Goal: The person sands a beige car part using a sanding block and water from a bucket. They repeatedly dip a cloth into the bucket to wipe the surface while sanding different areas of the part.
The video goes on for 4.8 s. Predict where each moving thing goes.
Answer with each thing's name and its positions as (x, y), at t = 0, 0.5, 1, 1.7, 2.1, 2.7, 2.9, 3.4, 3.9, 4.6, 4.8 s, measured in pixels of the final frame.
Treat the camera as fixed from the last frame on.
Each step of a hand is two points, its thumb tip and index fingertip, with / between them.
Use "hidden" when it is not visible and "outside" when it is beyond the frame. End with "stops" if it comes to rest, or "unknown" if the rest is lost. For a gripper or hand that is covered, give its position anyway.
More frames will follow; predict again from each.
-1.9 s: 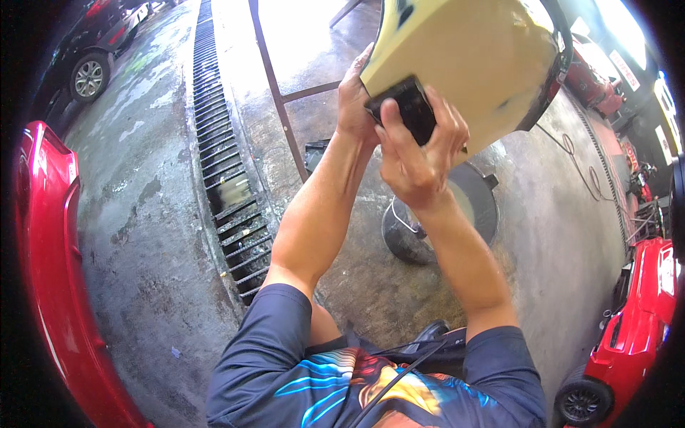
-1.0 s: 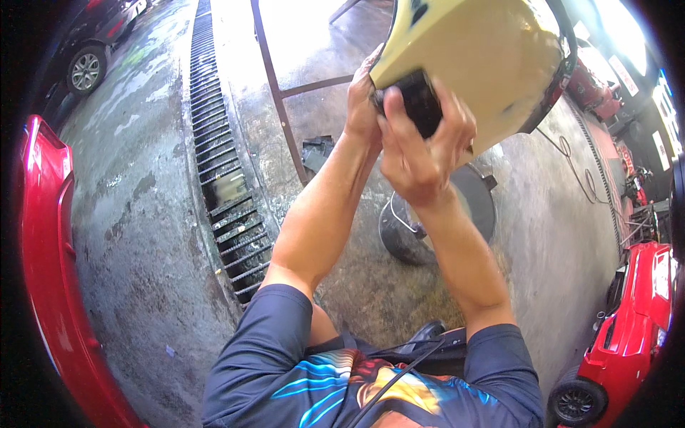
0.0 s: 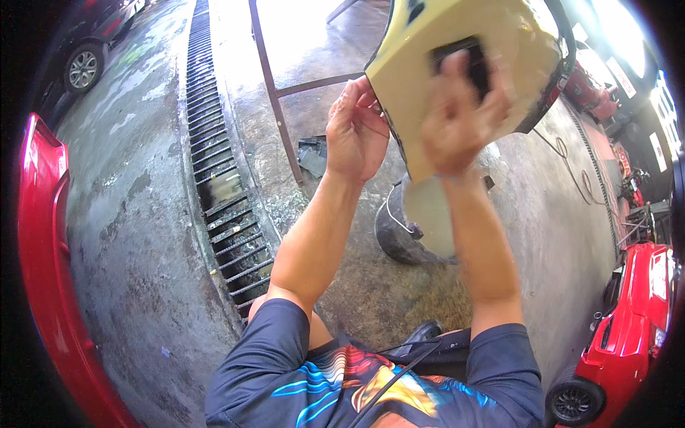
black sanding block: (463, 67) (427, 94) (421, 100) (452, 88) (496, 107) (521, 86) (514, 53) (480, 57) (428, 97) (477, 57) (421, 94)
left hand: (340, 85)/(371, 75) (358, 88)/(380, 84) (369, 92)/(380, 89) (384, 94)/(390, 80) (415, 107)/(415, 99) (383, 57)/(404, 62) (367, 60)/(406, 63) (361, 63)/(397, 61) (357, 63)/(394, 58) (359, 61)/(395, 60) (360, 63)/(393, 65)
right hand: (439, 75)/(451, 49) (410, 96)/(419, 70) (408, 94)/(418, 66) (429, 94)/(437, 70) (474, 123)/(489, 98) (497, 99)/(516, 79) (479, 43)/(501, 21) (445, 67)/(458, 41) (414, 93)/(419, 69) (432, 81)/(436, 59) (418, 92)/(416, 70)

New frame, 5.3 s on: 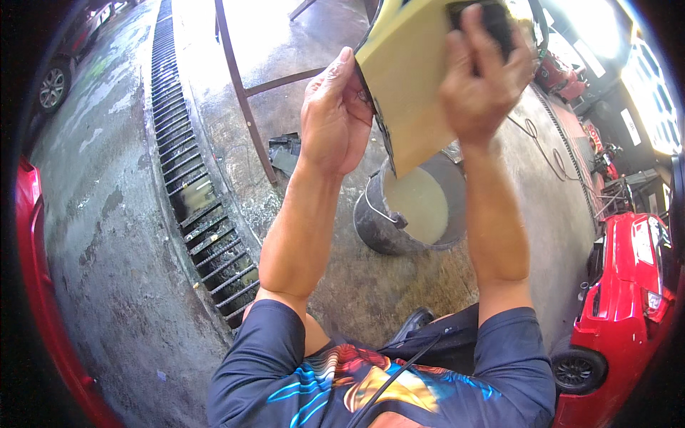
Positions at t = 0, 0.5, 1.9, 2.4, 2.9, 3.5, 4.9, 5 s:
black sanding block: (484, 27) (458, 35) (460, 29) (436, 41) (460, 166) hidden hidden hidden
left hand: (336, 55)/(375, 47) (335, 54)/(374, 46) (335, 57)/(372, 49) (338, 55)/(373, 52) (295, 63)/(319, 55) (444, 203)/(446, 194) (499, 162)/(497, 158) (494, 168)/(489, 164)
right hand: (432, 46)/(441, 19) (415, 57)/(414, 31) (427, 57)/(423, 24) (403, 61)/(394, 31) (455, 179)/(453, 156) (396, 205)/(391, 200) (421, 166)/(406, 164) (420, 168)/(406, 167)

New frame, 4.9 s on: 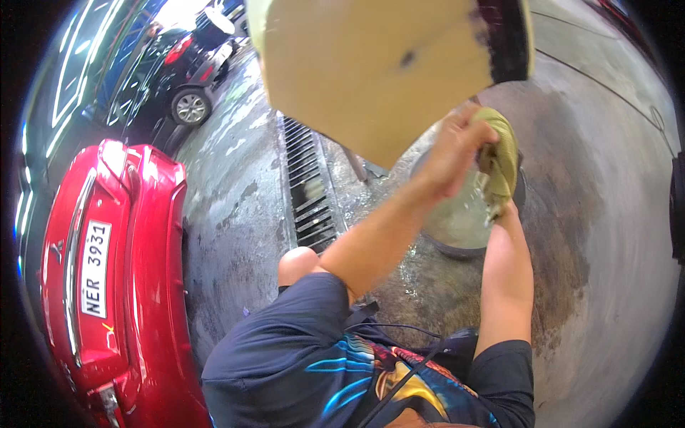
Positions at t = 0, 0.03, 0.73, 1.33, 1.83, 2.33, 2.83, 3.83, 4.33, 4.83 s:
black sanding block: hidden hidden (493, 203) (496, 190) (497, 191) (494, 189) (492, 189) (485, 184) (477, 188) (477, 188)
yellow-green cloth: (498, 158) (498, 163) (482, 158) (412, 132) (352, 115) (367, 119) (382, 122) (452, 118) (449, 206) (468, 202)
left hand: (492, 133)/(495, 128) (499, 144)/(501, 140) (492, 155)/(480, 135) outside (348, 128)/(349, 118) outside (370, 131)/(375, 129) (450, 139)/(455, 134) (441, 205)/(449, 194) (467, 233)/(469, 216)
right hand: (491, 160)/(481, 160) (491, 163)/(482, 163) (486, 174)/(487, 171) (490, 177)/(494, 171) (490, 177)/(496, 170) (489, 176)/(493, 169) (486, 176)/(491, 169) (483, 176)/(487, 168) (476, 194)/(479, 184) (482, 192)/(487, 184)

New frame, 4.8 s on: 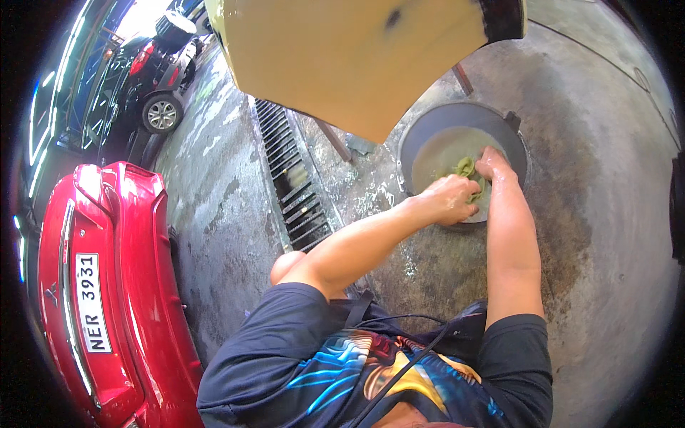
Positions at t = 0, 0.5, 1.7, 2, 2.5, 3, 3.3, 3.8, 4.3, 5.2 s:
black sanding block: (470, 158) (471, 158) (473, 158) (451, 166) (475, 76) (460, 59) (448, 61) (453, 51) (444, 59) (456, 52)
left hand: (469, 208)/(468, 190) (361, 161)/(354, 114) (372, 193)/(391, 167) (353, 141)/(361, 141) (327, 103)/(363, 87) (303, 118)/(341, 83) (303, 121)/(346, 83) (301, 123)/(344, 84) stops
right hand: (476, 163)/(480, 153) (472, 163)/(472, 153) (474, 165)/(475, 157) (456, 168)/(455, 159) (465, 79)/(492, 61) (437, 75)/(455, 56) (433, 75)/(445, 55) (442, 62)/(455, 44) (423, 78)/(437, 57) (435, 72)/(449, 53)

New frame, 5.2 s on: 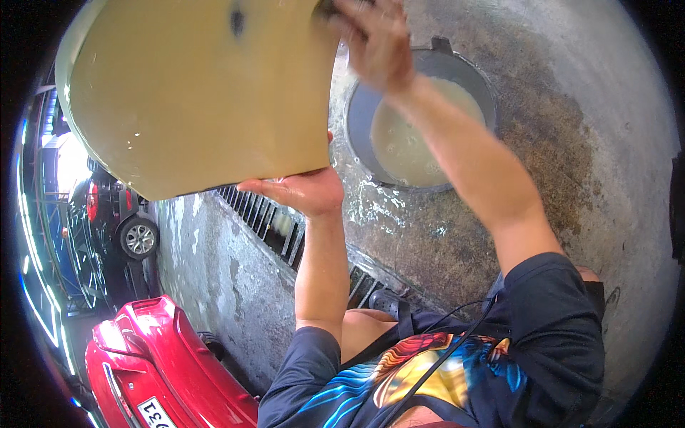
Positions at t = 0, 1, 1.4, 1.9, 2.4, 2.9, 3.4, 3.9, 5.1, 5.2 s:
black sanding block: (334, 13) (336, 40) (334, 17) outside outside outside (334, 9) (320, 48) (313, 34) (315, 34)
right hand: (328, 46)/(328, 18) (327, 46)/(324, 17) (323, 23)/outside outside outside outside (325, 14)/outside (312, 52)/(307, 22) (307, 51)/(302, 19) (312, 54)/(307, 23)

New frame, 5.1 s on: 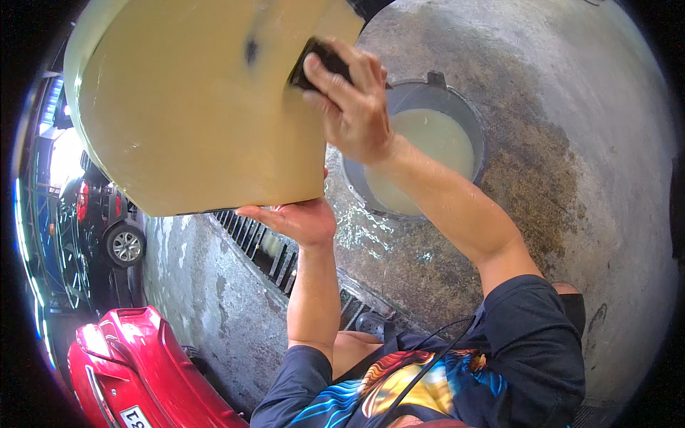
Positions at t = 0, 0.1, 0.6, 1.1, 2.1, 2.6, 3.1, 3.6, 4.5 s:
black sanding block: (320, 66) (322, 66) (321, 74) (328, 74) (314, 107) (300, 164) (303, 187) (295, 137) (331, 74)
left hand: (235, 216)/(256, 157) (235, 214)/(257, 156) (231, 213)/(257, 154) (231, 210)/(264, 149) (232, 207)/(268, 149) (235, 205)/(268, 151) (234, 206)/(265, 153) (233, 203)/(268, 158) (232, 207)/(270, 151)
right hand: (313, 82)/(311, 51) (317, 85)/(315, 54) (313, 104)/(310, 76) (317, 119)/(307, 98) (308, 149)/(293, 135) (304, 173)/(284, 165) (306, 186)/(284, 181) (303, 184)/(285, 171) (324, 113)/(306, 95)

